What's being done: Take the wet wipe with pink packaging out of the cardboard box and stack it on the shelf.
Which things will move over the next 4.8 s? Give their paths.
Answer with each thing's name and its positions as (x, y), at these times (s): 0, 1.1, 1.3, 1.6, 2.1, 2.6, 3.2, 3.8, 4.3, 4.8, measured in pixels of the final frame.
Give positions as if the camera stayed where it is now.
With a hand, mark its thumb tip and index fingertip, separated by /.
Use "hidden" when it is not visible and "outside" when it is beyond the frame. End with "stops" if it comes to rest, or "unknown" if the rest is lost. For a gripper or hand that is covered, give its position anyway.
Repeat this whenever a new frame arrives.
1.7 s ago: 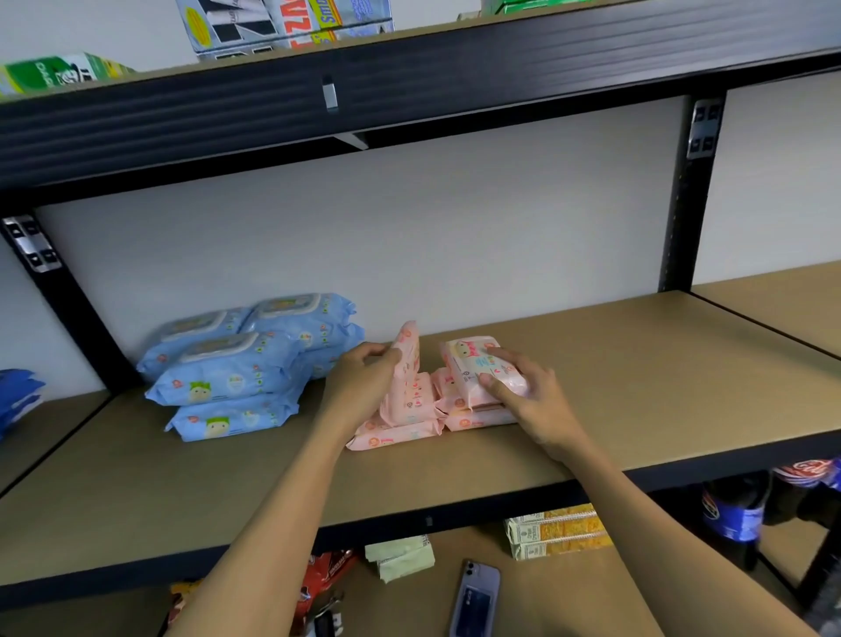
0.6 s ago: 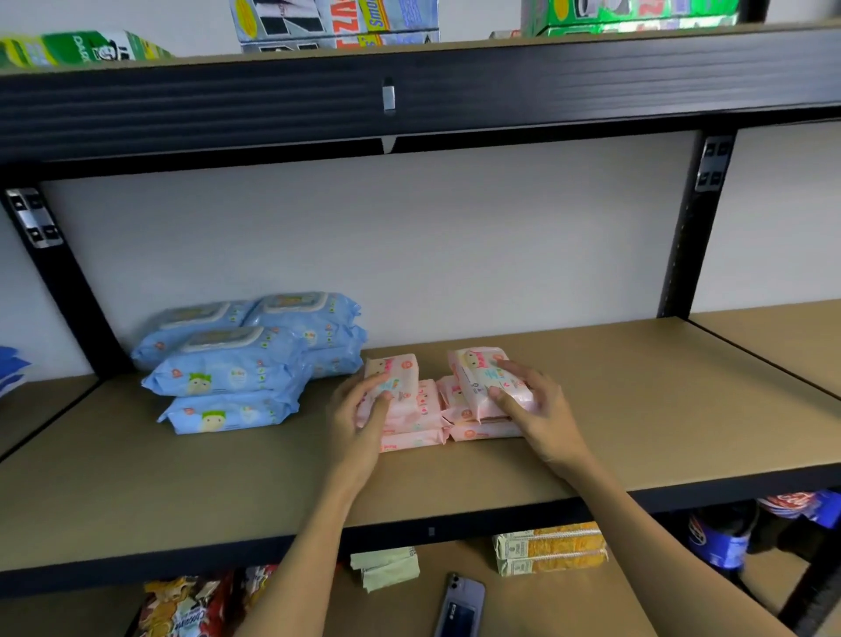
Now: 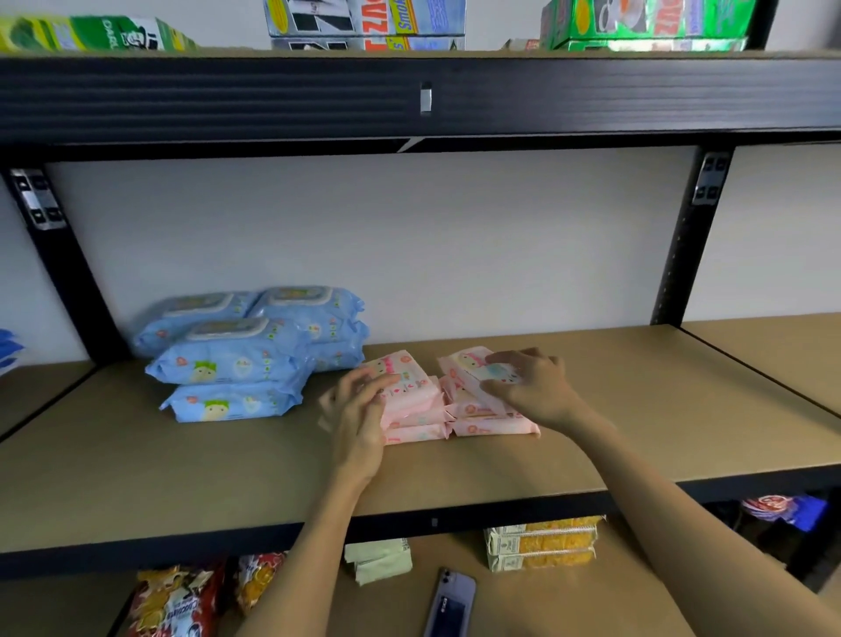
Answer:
pink wet wipe pack: (399, 381) (404, 379) (405, 379) (404, 380) (413, 380) (416, 380) (405, 381) (414, 359) (409, 328) (404, 314)
pink wet wipe pack: (481, 377) (485, 377) (483, 376) (480, 376) (475, 378) (475, 380) (485, 377) (487, 356) (467, 326) (455, 313)
pink wet wipe pack: (414, 415) (414, 415) (414, 415) (414, 415) (418, 414) (419, 415) (410, 412) (418, 389) (411, 355) (403, 339)
pink wet wipe pack: (413, 432) (413, 432) (413, 432) (413, 432) (427, 431) (427, 432) (418, 434) (427, 402) (418, 363) (410, 347)
pink wet wipe pack: (476, 408) (476, 408) (476, 408) (476, 408) (479, 408) (477, 412) (491, 412) (489, 380) (464, 344) (451, 330)
pink wet wipe pack: (493, 426) (493, 426) (493, 426) (493, 426) (477, 425) (475, 427) (488, 426) (487, 398) (464, 361) (452, 345)
left hand: (383, 398)/(399, 378) (394, 401)/(387, 378) (394, 401)/(385, 380) (396, 404)/(385, 374) (440, 430)/(423, 361) (430, 437)/(416, 379) (401, 434)/(406, 377) (405, 409)/(413, 357) (390, 371)/(403, 324) (387, 355)/(396, 310)
right hand: (484, 382)/(482, 361) (485, 381)/(485, 365) (481, 382)/(483, 365) (481, 379)/(481, 357) (461, 424)/(461, 359) (465, 426)/(460, 372) (493, 424)/(488, 368) (492, 392)/(488, 347) (473, 355)/(469, 318) (459, 340)/(456, 304)

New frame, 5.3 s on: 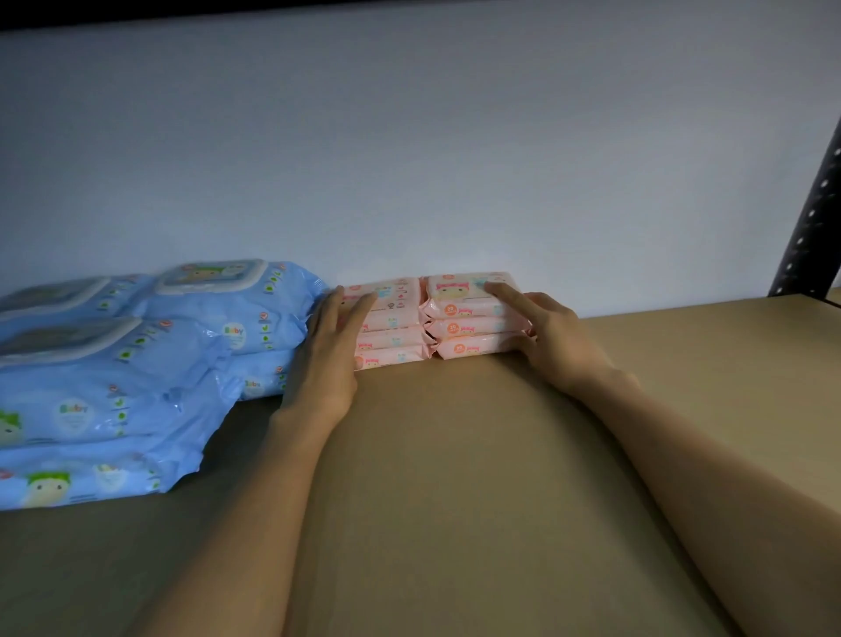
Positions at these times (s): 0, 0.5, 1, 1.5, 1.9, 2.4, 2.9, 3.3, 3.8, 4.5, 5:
pink wet wipe pack: (389, 338) (389, 336) (390, 336) (395, 336) (402, 336) (403, 335) (406, 335) (404, 333) (379, 335) stops
pink wet wipe pack: (390, 356) (391, 355) (391, 355) (399, 355) (404, 354) (411, 353) (413, 353) (414, 352) (385, 360) stops
pink wet wipe pack: (470, 326) (471, 325) (473, 326) (471, 326) (466, 327) (457, 327) (455, 329) (454, 329) (478, 328) stops
pink wet wipe pack: (474, 345) (475, 346) (476, 345) (471, 347) (471, 346) (459, 347) (456, 348) (454, 349) (482, 350) stops
left hand: (340, 358)/(362, 288) (337, 353)/(365, 288) (330, 346)/(368, 286) (372, 347)/(382, 278) (389, 339)/(388, 290) (392, 335)/(388, 289) (396, 331)/(389, 289) (397, 335)/(390, 287) (399, 389)/(385, 340) outside outside
right hand: (513, 332)/(490, 279) (508, 333)/(490, 282) (511, 336)/(492, 282) (488, 328)/(492, 280) (495, 318)/(493, 282) (473, 336)/(465, 278) (460, 339)/(456, 284) (461, 337)/(458, 282) (496, 388)/(510, 314) outside outside

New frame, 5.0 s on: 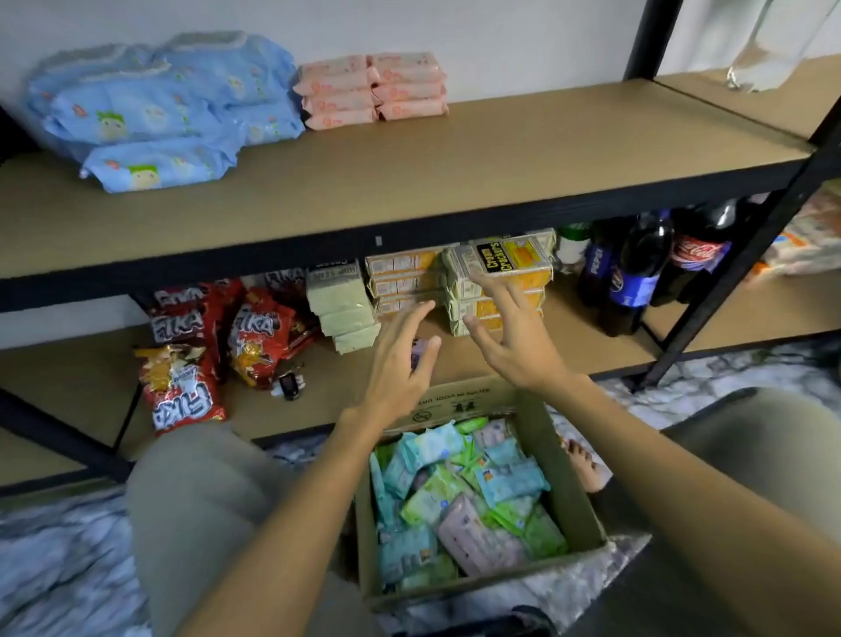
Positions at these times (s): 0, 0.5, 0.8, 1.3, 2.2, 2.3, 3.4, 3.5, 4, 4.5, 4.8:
pink wet wipe pack: hidden hidden hidden hidden (443, 468) (443, 468) (451, 477) (452, 477) (454, 477) (460, 481) (461, 473)
pink wet wipe pack: (470, 536) (470, 536) (470, 536) (470, 536) (470, 536) (470, 536) (468, 541) (470, 541) (499, 505) (509, 501) (507, 499)
green wet wipe pack: (434, 496) (434, 496) (434, 496) (434, 496) (413, 467) (406, 460) (387, 461) stops
teal wet wipe pack: (510, 479) (510, 479) (510, 479) (493, 475) (465, 512) (445, 516) (442, 532) stops
left hand: (434, 335)/(432, 303) (444, 435)/(439, 408) (438, 481)/(435, 453) (438, 499)/(435, 469) (404, 476)/(412, 445) (395, 471)/(400, 439) (433, 505)/(445, 481) (434, 506)/(447, 480) (441, 502)/(453, 474) (442, 504)/(459, 470) (446, 498)/(463, 466)
right hand: (468, 314)/(473, 276) (479, 427)/(486, 391) (484, 473)/(485, 440) (501, 487)/(490, 463) (460, 512)/(463, 492) (443, 516)/(447, 499) (473, 527)/(458, 503) (470, 530)/(460, 502) (502, 485)/(494, 467) (507, 498)/(505, 470) (505, 493)/(504, 469)

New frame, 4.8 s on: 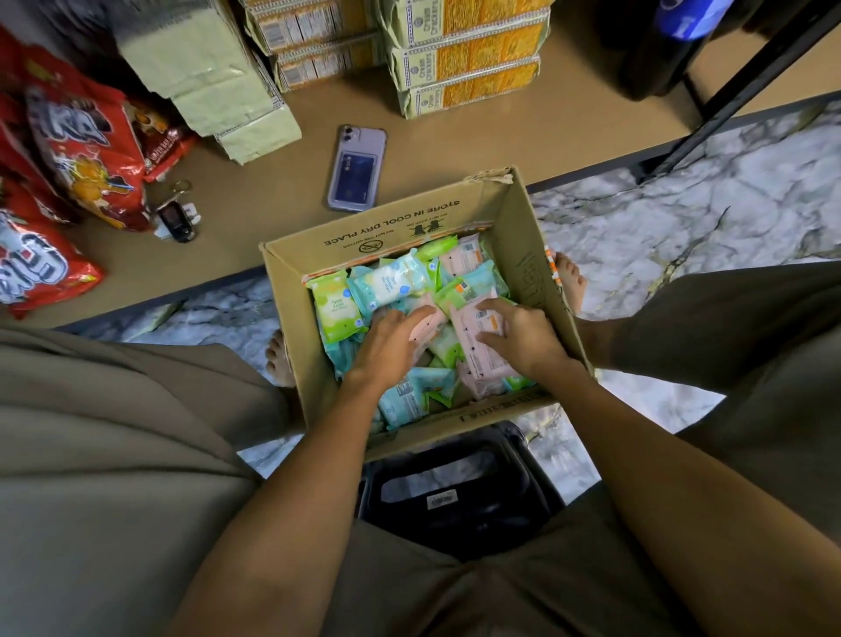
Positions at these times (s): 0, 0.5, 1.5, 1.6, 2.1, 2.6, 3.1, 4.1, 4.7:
pink wet wipe pack: (423, 323) (414, 308) hidden hidden hidden hidden hidden hidden hidden
pink wet wipe pack: (481, 336) (490, 310) hidden hidden outside outside outside outside outside
left hand: (410, 342)/(428, 304) (399, 314)/(415, 276) unknown
right hand: (479, 332)/(478, 304) (489, 301)/(492, 275) outside unknown

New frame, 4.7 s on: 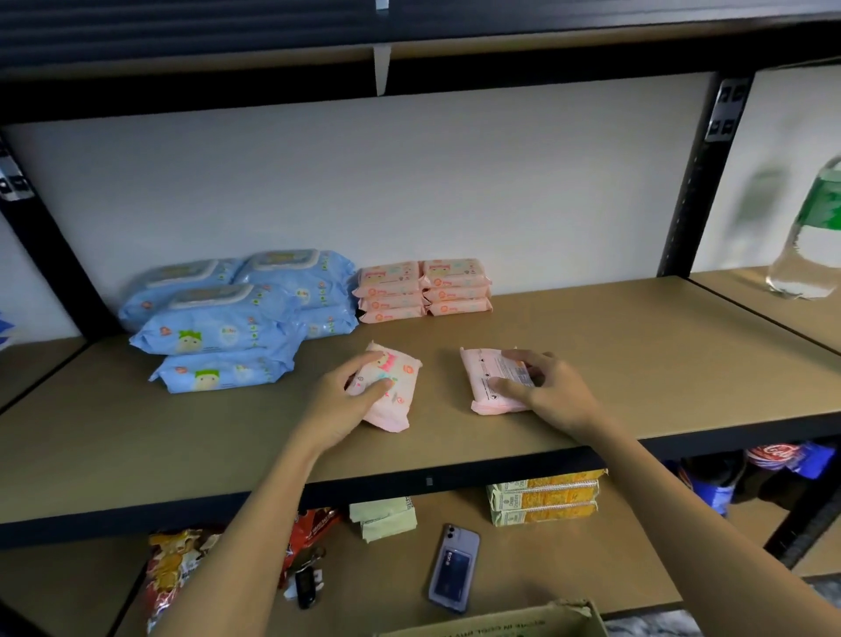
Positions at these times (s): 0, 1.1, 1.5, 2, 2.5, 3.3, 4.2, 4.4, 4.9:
pink wet wipe pack: (386, 386) (399, 392) (400, 392) (402, 395) (408, 392) (404, 383) (406, 379) (413, 377) (407, 378)
pink wet wipe pack: (498, 380) (500, 369) (491, 380) (488, 379) (500, 375) (494, 378) (489, 372) stops
left hand: (390, 378)/(387, 351) (394, 389)/(403, 369) (395, 389)/(396, 364) (382, 398)/(395, 371) (393, 398)/(390, 366) (405, 396)/(387, 372) (403, 388)/(392, 346) (432, 383)/(428, 342) (437, 386)/(431, 350)
right hand: (492, 380)/(501, 353) (485, 342)/(489, 344) (502, 348)/(503, 347) (484, 382)/(489, 353) (504, 383)/(500, 357) (504, 383)/(511, 356) (492, 373)/(497, 334) (466, 388)/(462, 350) (470, 388)/(461, 357)

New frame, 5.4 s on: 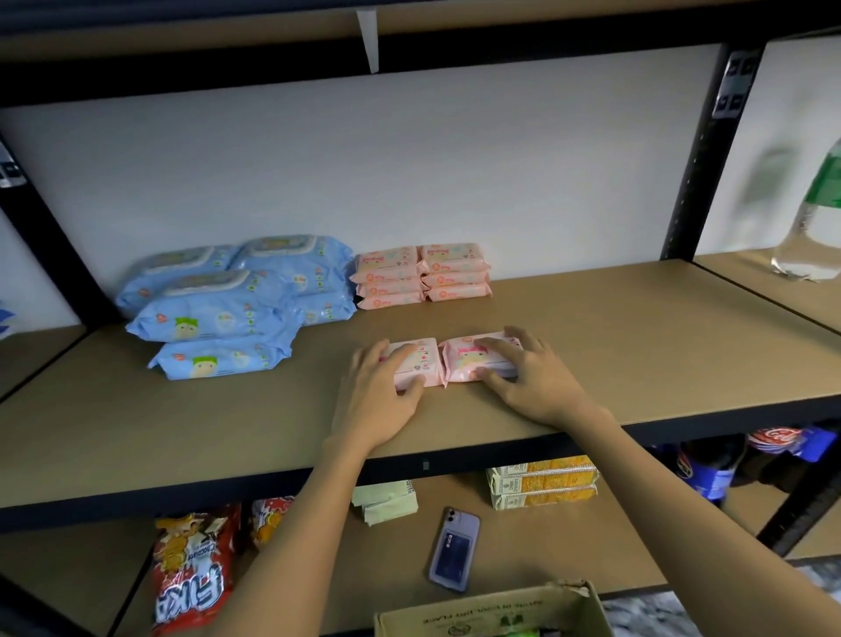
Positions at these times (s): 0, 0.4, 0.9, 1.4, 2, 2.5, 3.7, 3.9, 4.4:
left hand: (417, 374)/(407, 339) (416, 391)/(399, 349) (437, 497)/(424, 451) (473, 598)/(460, 550) outside outside outside outside outside
right hand: (479, 371)/(477, 340) (487, 381)/(492, 338) (511, 493)/(514, 432) (531, 606)/(530, 546) outside outside outside outside outside

